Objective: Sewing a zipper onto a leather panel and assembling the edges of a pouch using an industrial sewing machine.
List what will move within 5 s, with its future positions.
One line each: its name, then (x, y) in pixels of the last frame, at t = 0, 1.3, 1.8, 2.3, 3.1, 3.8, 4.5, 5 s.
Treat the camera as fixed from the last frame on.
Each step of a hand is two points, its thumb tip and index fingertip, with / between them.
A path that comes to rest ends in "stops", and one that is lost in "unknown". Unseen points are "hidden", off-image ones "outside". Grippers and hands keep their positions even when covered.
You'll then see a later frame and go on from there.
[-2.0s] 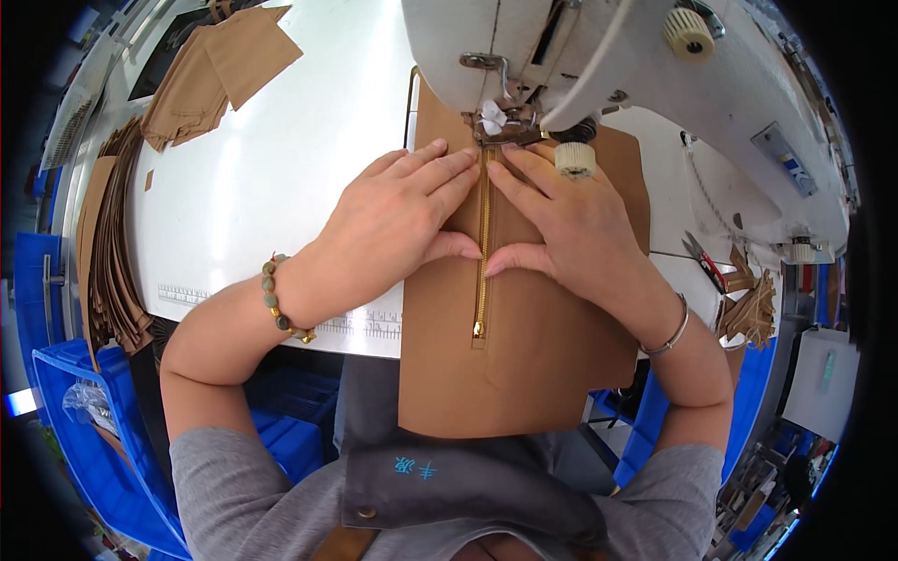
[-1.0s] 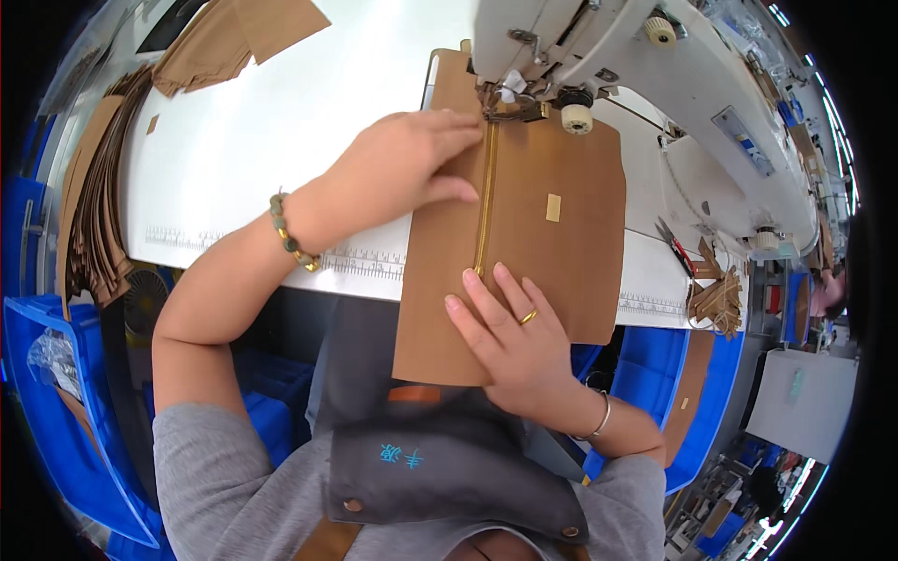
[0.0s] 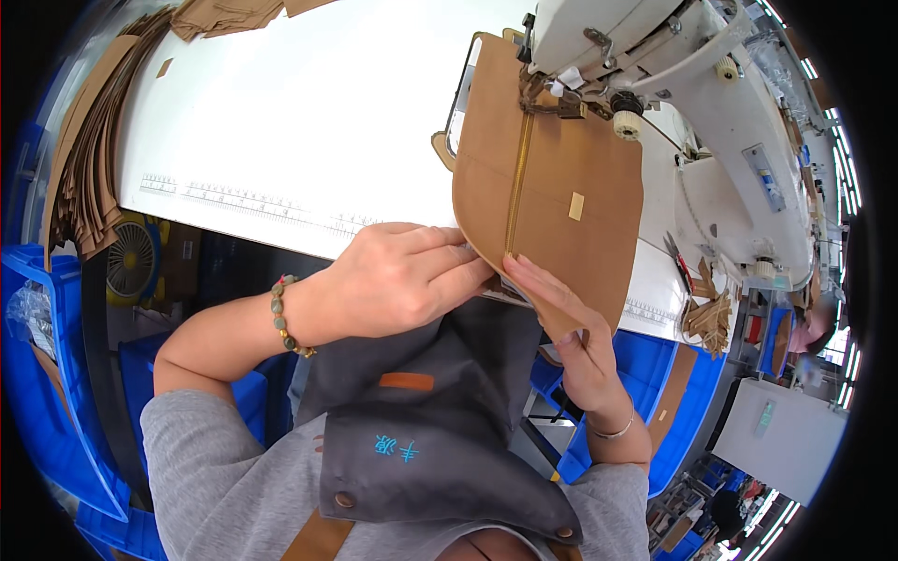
large brown leather panel with zipper: (547, 194) (559, 197) (561, 197) (554, 198) (539, 205) (543, 201) (541, 193) (544, 166)
left hand: (471, 284)/(478, 264) (494, 302)/(481, 291) (468, 305)/(490, 270) (455, 307)/(483, 275) (443, 333)/(460, 299) (461, 277)/(482, 199) (467, 292)/(497, 191) (474, 245)/(504, 150)
right hand: (551, 327)/(515, 270) (615, 272)/(582, 245) (616, 180)/(594, 158) (618, 149)/(603, 130) (472, 326)/(479, 266) (489, 322)/(501, 263) (496, 298)/(516, 206) (498, 249)/(523, 163)

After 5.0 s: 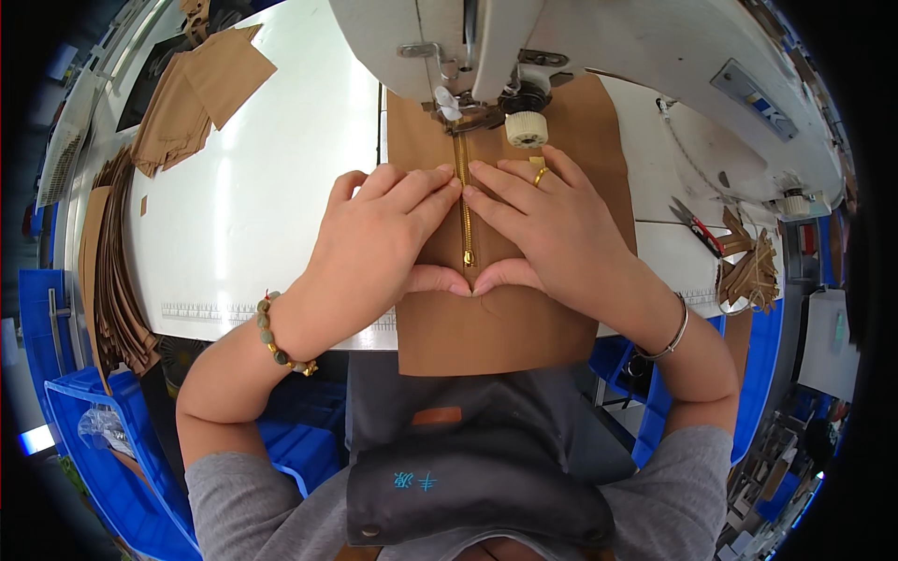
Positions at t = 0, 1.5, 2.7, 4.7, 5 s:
large brown leather panel with zipper: (500, 182) (499, 147) (495, 121) (498, 132) (500, 130)
left hand: (452, 291)/(450, 184) (448, 281)/(450, 202) (455, 239)/(452, 170) (465, 214)/(455, 148) (466, 210)/(454, 146)
right hand: (481, 285)/(475, 190) (487, 263)/(479, 206) (485, 217)/(473, 167) (802, 154)/(807, 136) unknown

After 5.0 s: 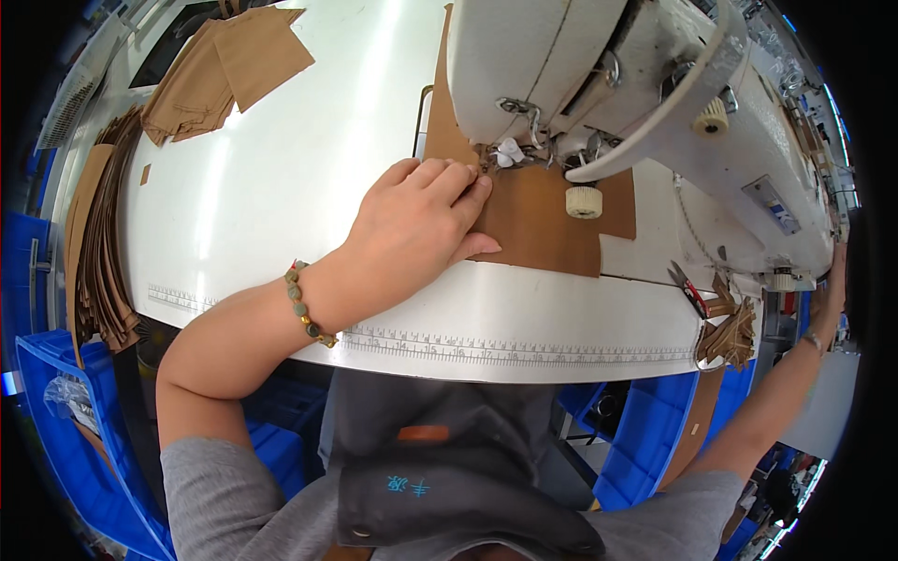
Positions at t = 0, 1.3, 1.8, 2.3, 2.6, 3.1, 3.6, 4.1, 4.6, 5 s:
large brown leather panel with zipper: (530, 175) (533, 183) (528, 192) (535, 238) (533, 242) (533, 245) (539, 239) (543, 233) (547, 234) (545, 227)
left hand: (484, 246)/(484, 181) (479, 240)/(482, 175) (483, 334)/(497, 314) (482, 364)/(454, 321) (472, 350)/(447, 300) (462, 281)/(464, 194) (465, 268)/(465, 182) (467, 265)/(466, 181) (465, 269)/(467, 183) (469, 260)/(467, 177)
right hand: (842, 254)/(846, 245) (813, 290)/(811, 280) (617, 249)/(622, 241) (505, 286)/(517, 234) (503, 286)/(508, 208) (498, 279)/(507, 208) (497, 270)/(508, 200) (581, 161)/(579, 142) (589, 159)/(597, 163) (527, 294)/(550, 253)

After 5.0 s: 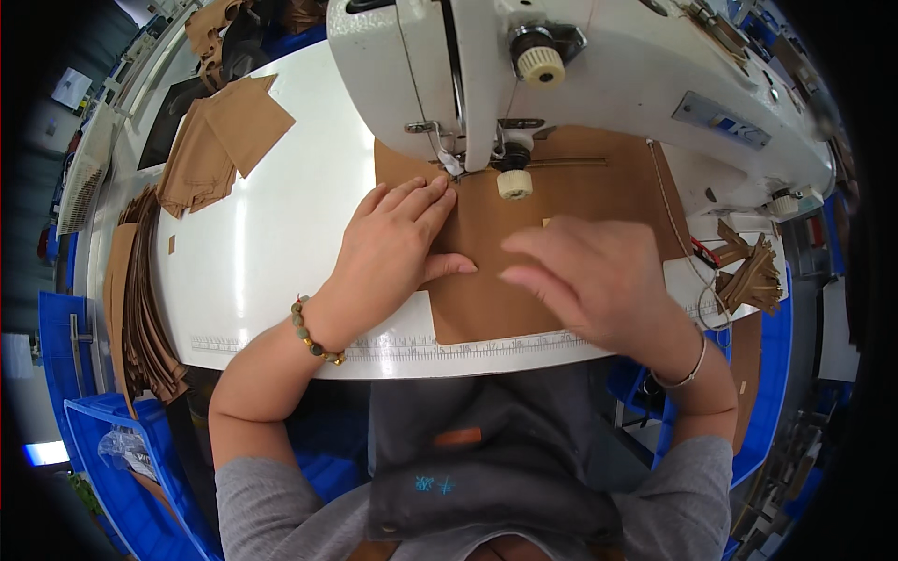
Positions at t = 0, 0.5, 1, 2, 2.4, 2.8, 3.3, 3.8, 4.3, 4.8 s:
large brown leather panel with zipper: (528, 219) (541, 201) (534, 195) (512, 316) (524, 311) (523, 312) (526, 307) (525, 314) (502, 332) (486, 408)
red-handled thread snips: (703, 252) (703, 252) (703, 252) (703, 252) (731, 241) (544, 265) (504, 219) (669, 217) (718, 258) (718, 258)
left hand: (465, 265)/(446, 191) (446, 253)/(456, 198) (456, 272)/(470, 206) (446, 392)/(441, 356) (452, 381)/(450, 352) (460, 385)/(458, 354) (462, 387)/(461, 356) (450, 381)/(451, 354) (426, 364)/(431, 353) (432, 396)/(442, 388)
right hand: (507, 282)/(519, 240) (297, 255)/(405, 94) (382, 320)/(361, 251) (701, 274)/(703, 255) (754, 267)/(748, 244) (570, 271)/(577, 245) (520, 228)/(540, 218) (668, 226)/(675, 203) (561, 354)/(578, 343) (549, 468)/(546, 476)

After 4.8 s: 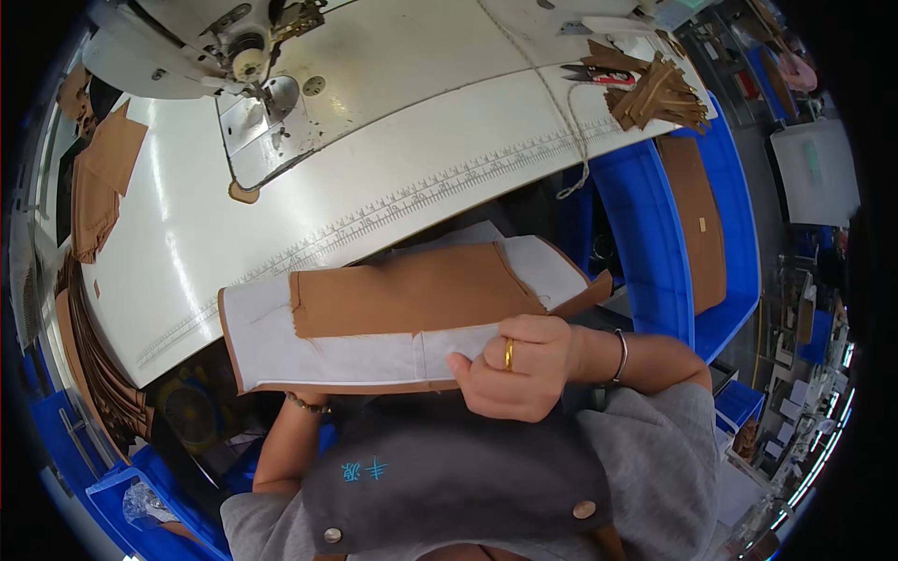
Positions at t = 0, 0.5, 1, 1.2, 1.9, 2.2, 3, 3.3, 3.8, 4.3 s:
large brown leather panel with zipper: (418, 320) (750, 223) (696, 193) stops
brown zipper with gold teeth: hidden hidden hidden (663, 97) (541, 159) (406, 177) (401, 209) (405, 184) (398, 179) (367, 197)
small brown rectangular fabric piece: (116, 146) (116, 146) (116, 146) (116, 146) (116, 146) (106, 154) (239, 243) (310, 219) (335, 189) (313, 190)
left hand: (349, 322)/(350, 310) (279, 289)/(292, 271) (279, 285)/(290, 252) (281, 285)/(290, 251) (245, 256)/(230, 224) (148, 165)/(144, 160) (217, 288)/(200, 262) (291, 281)/(270, 255) (246, 167)/(247, 132) (263, 151)/(264, 108)
right hand: (476, 358)/(473, 367) (795, 257)/(804, 261) (748, 179)/(755, 178) (688, 108)/(685, 91) (554, 127)/(537, 113) (408, 160)/(396, 155) (403, 188)/(361, 168) (394, 159)/(367, 161) (382, 156)/(368, 155) (345, 175)/(330, 167)

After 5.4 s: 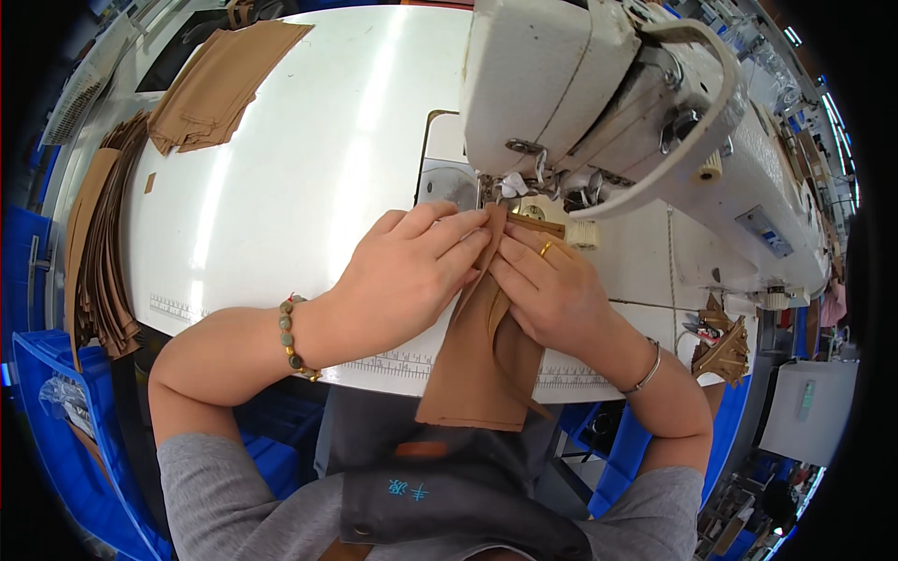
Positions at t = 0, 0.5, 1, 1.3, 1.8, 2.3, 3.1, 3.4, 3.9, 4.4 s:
brown zipper with gold teeth: (498, 320) (502, 318) (518, 323) (525, 310) (532, 308) hidden hidden (499, 332) (487, 309) (483, 308)
small brown rectangular fabric piece: (487, 323) (490, 322) (497, 318) (499, 310) (509, 307) (510, 318) (519, 327) (516, 311) (512, 303) (511, 302)
left hand: (465, 273)/(485, 243) (459, 274)/(473, 241) (461, 280)/(476, 235) (475, 295)/(483, 219) (472, 295)/(478, 230) (435, 416)/(445, 386) (463, 287)/(480, 231) (459, 299)/(470, 238) (458, 297)/(474, 223) (452, 298)/(468, 225)
right hand: (509, 286)/(494, 255) (511, 280)/(498, 250) (520, 268)/(499, 238) (519, 267)/(502, 228) (517, 260)/(495, 224) (489, 418)/(465, 383) (483, 428)/(472, 392) (515, 308)/(511, 287) (499, 281)/(482, 250) (496, 277)/(485, 248)

